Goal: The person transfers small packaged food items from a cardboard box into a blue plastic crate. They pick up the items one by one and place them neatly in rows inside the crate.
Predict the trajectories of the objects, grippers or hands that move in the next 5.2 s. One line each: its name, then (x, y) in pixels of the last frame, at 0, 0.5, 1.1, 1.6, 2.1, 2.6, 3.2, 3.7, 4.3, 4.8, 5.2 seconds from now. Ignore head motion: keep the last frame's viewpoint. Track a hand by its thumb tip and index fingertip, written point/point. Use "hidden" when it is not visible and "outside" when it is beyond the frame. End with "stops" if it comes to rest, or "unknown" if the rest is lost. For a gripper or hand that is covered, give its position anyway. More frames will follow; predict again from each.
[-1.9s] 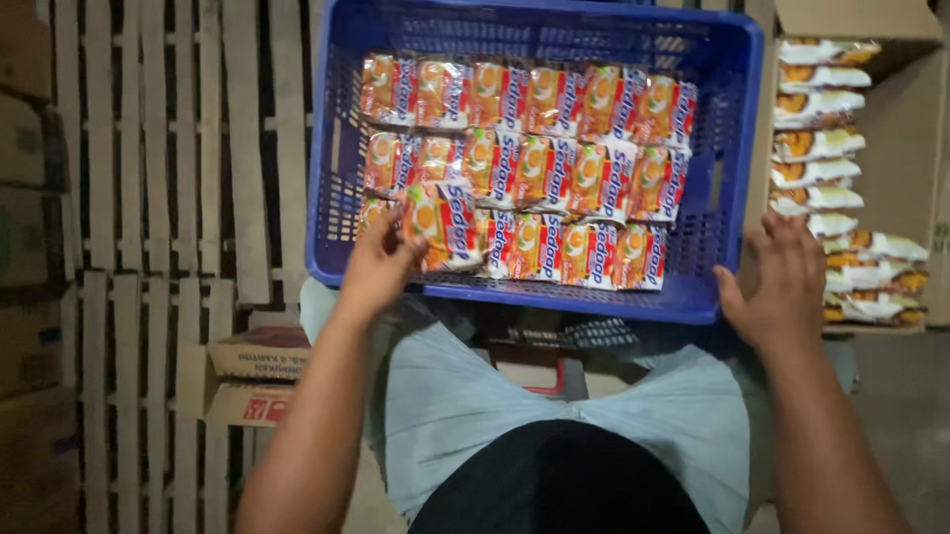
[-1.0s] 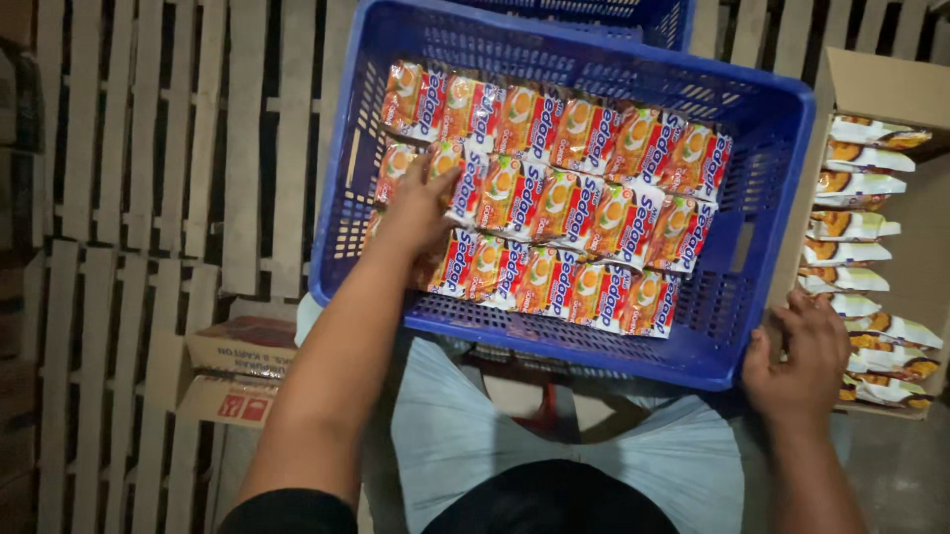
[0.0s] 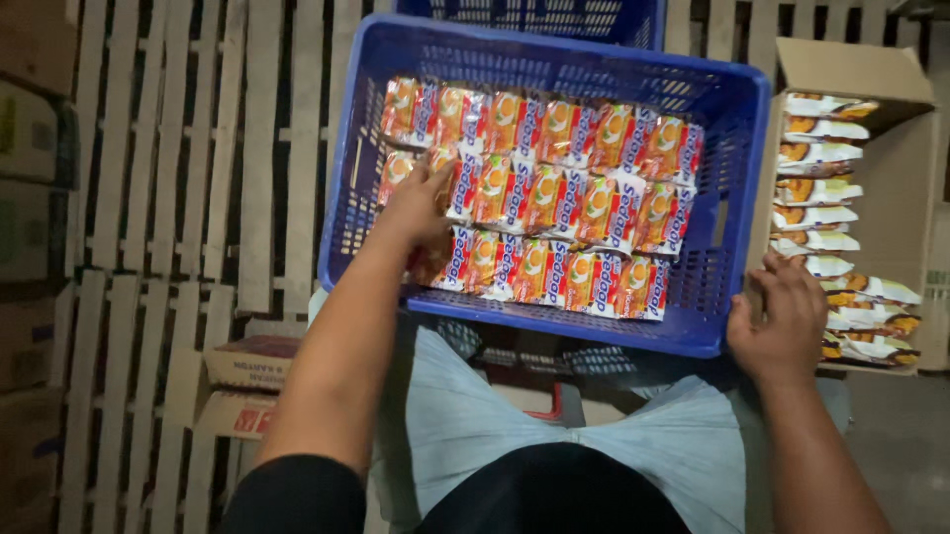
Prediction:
Sedaap noodle packet: (886, 291) (886, 291) (886, 291) (843, 269) (939, 244) (844, 291) (602, 296) (418, 211) (394, 162) stops
left hand: (447, 224)/(454, 160) (554, 308)/(573, 290) (559, 302)/(552, 289) (545, 299)/(530, 310) (569, 302)/(550, 305) (601, 315)/(603, 308) (581, 304)/(580, 269) (402, 217)/(395, 188) (395, 179)/(379, 126) (402, 186)/(405, 161) (401, 186)/(409, 155)
right hand: (742, 298)/(753, 276) (741, 295)/(760, 266) (916, 317)/(899, 299) (857, 290)/(839, 257) (949, 284)/outside (858, 335)/(873, 319) (638, 350)/(657, 318) (703, 295)/(720, 279) (700, 296)/(711, 283) stops

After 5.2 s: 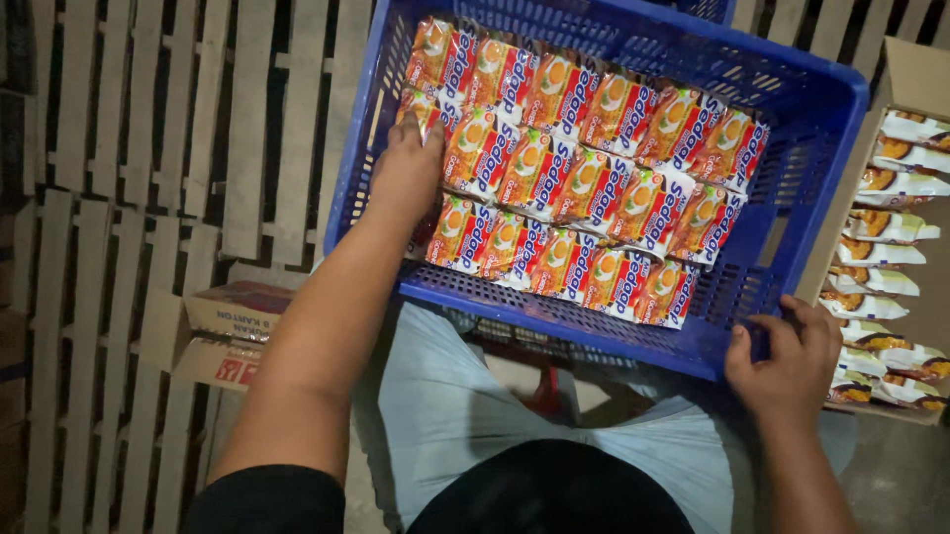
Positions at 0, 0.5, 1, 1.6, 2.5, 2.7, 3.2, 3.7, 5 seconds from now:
Sedaap noodle packet: (913, 363) (913, 363) (913, 363) (913, 363) (940, 370) outside (747, 349) (575, 304) (706, 298)
left hand: (423, 157)/(436, 121) (526, 260)/(535, 211) (632, 344)/(625, 312) (585, 323)/(588, 304) (588, 323)/(585, 305) (607, 332)/(595, 315) (697, 383)/(703, 318) (544, 318)/(542, 295) (638, 304)/(675, 279)
right hand: (744, 330)/(756, 321) (740, 325)/(758, 321) (779, 349)/(786, 346) outside (949, 396)/(936, 385) outside (729, 392)/(768, 382) (788, 377)/(813, 355) (815, 347)/(836, 316)

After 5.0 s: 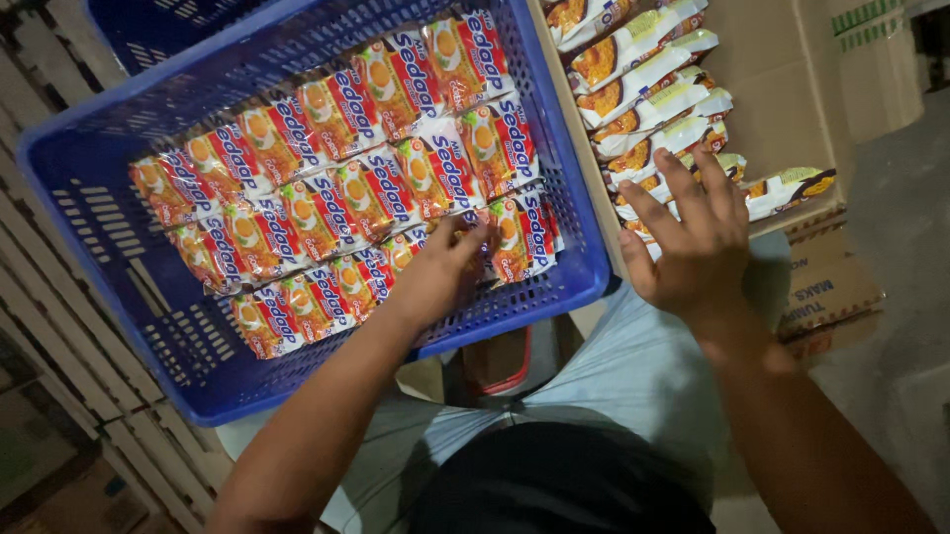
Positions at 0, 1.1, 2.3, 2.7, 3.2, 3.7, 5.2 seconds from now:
Sedaap noodle packet: (788, 190) (788, 190) (721, 201) (795, 185) (747, 313) (500, 325) (463, 253)
left hand: (476, 275)/(491, 230) (451, 300)/(435, 284) (373, 320)/(370, 311) (387, 330)/(384, 314) (492, 359)/(493, 320) (484, 355)/(474, 303) (446, 291)/(433, 232)
right hand: (622, 231)/(621, 186) (618, 242)/(629, 193) (771, 213)/(728, 202) (819, 222)/(836, 178) (714, 373)/(763, 298) (536, 362)/(549, 317) (598, 229)/(598, 192)

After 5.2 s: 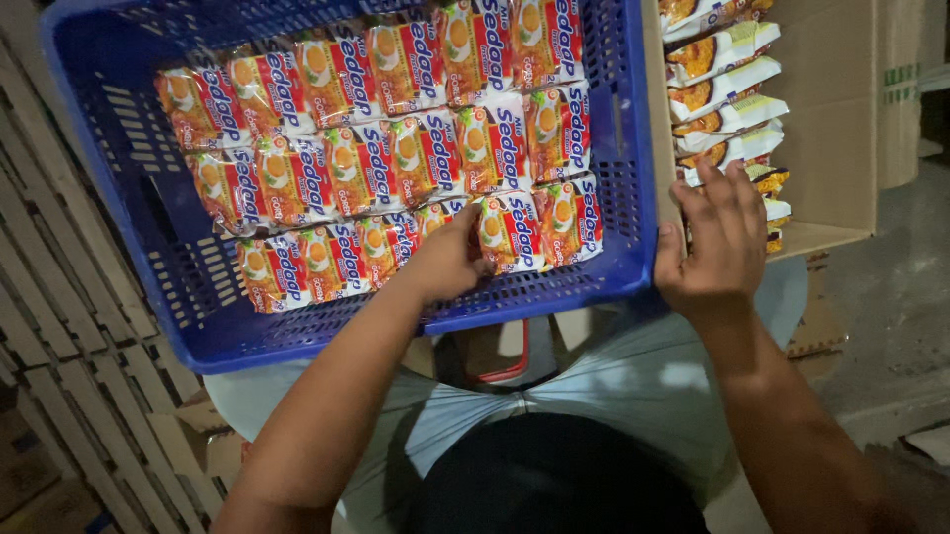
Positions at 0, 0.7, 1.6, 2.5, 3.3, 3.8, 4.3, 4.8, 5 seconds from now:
Sedaap noodle packet: outside outside outside outside outside outside (543, 271) (431, 292) (402, 260)
left hand: (485, 268)/(478, 208) (458, 287)/(432, 249) (415, 279)/(411, 266) (439, 283)/(430, 265) (442, 276)/(430, 267) (441, 281)/(430, 264) (473, 333)/(473, 280) (400, 312)/(383, 275) (367, 273)/(344, 241)
right hand: (666, 225)/(675, 189) (661, 228)/(677, 192) (787, 8)/outside outside outside outside (575, 326)/(582, 279) (577, 331)/(589, 311) (646, 241)/(673, 209)

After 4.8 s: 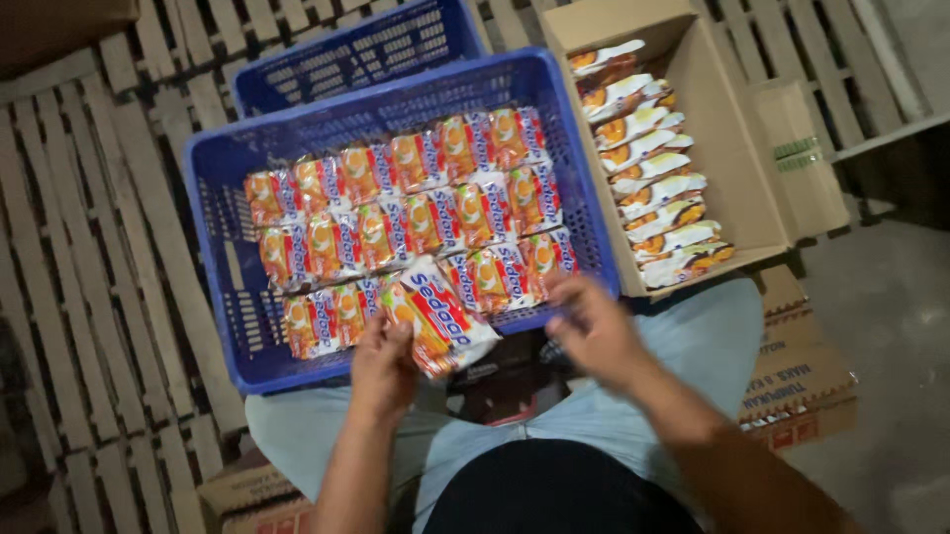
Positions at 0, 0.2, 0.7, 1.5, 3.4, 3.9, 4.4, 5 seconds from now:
Sedaap noodle packet: (436, 317) (413, 296) (442, 286) stops
Sedaap noodle packet: (606, 58) (606, 58) hidden hidden (595, 85) (647, 92) (545, 244) (436, 305)
left hand: (409, 326)/(398, 303) (385, 300)/(368, 280) (434, 289)/(419, 286) (424, 285)/(424, 273) unknown
right hand: (550, 323)/(557, 304) (597, 251)/(609, 222) (607, 244)/(605, 218) (608, 238)/(604, 220) (607, 86)/(606, 68) (687, 96)/(691, 109) (556, 281)/(565, 236) (572, 275)/(579, 244)

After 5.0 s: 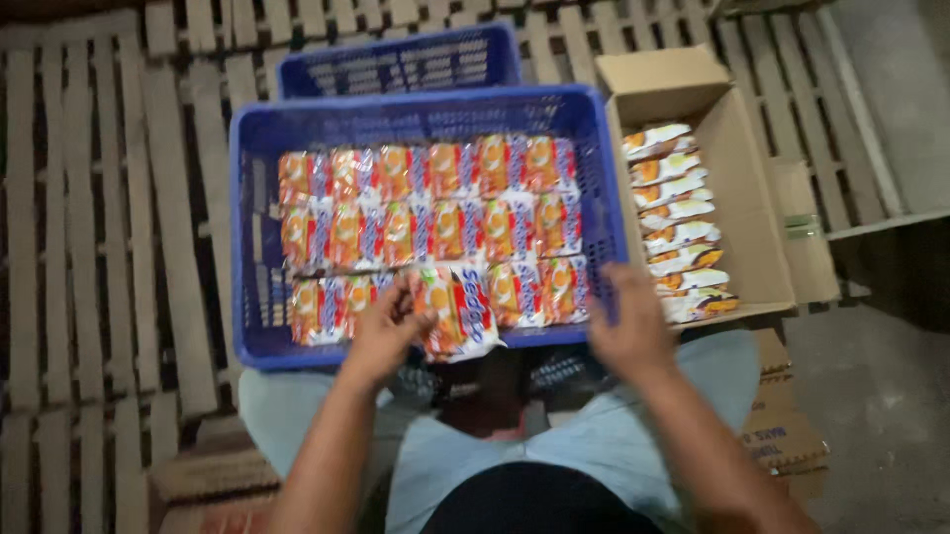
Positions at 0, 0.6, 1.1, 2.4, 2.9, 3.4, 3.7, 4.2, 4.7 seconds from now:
Sedaap noodle packet: (453, 310) (402, 291) (412, 300) stops
Sedaap noodle packet: (656, 141) (656, 141) (656, 141) (656, 141) (656, 141) (640, 140) (648, 118) (682, 185) (558, 296)
left hand: (434, 313)/(424, 280) (389, 288)/(380, 268) (389, 303)/(389, 289) (438, 314)/(421, 299) unknown
right hand: (591, 301)/(602, 272) (647, 271)/(653, 237) (641, 267)/(648, 235) (632, 272)/(655, 243) (706, 184)/(721, 162) (651, 152)/(628, 128) (665, 123)/(649, 109) (705, 209)/(738, 177) (569, 332)/(598, 310)

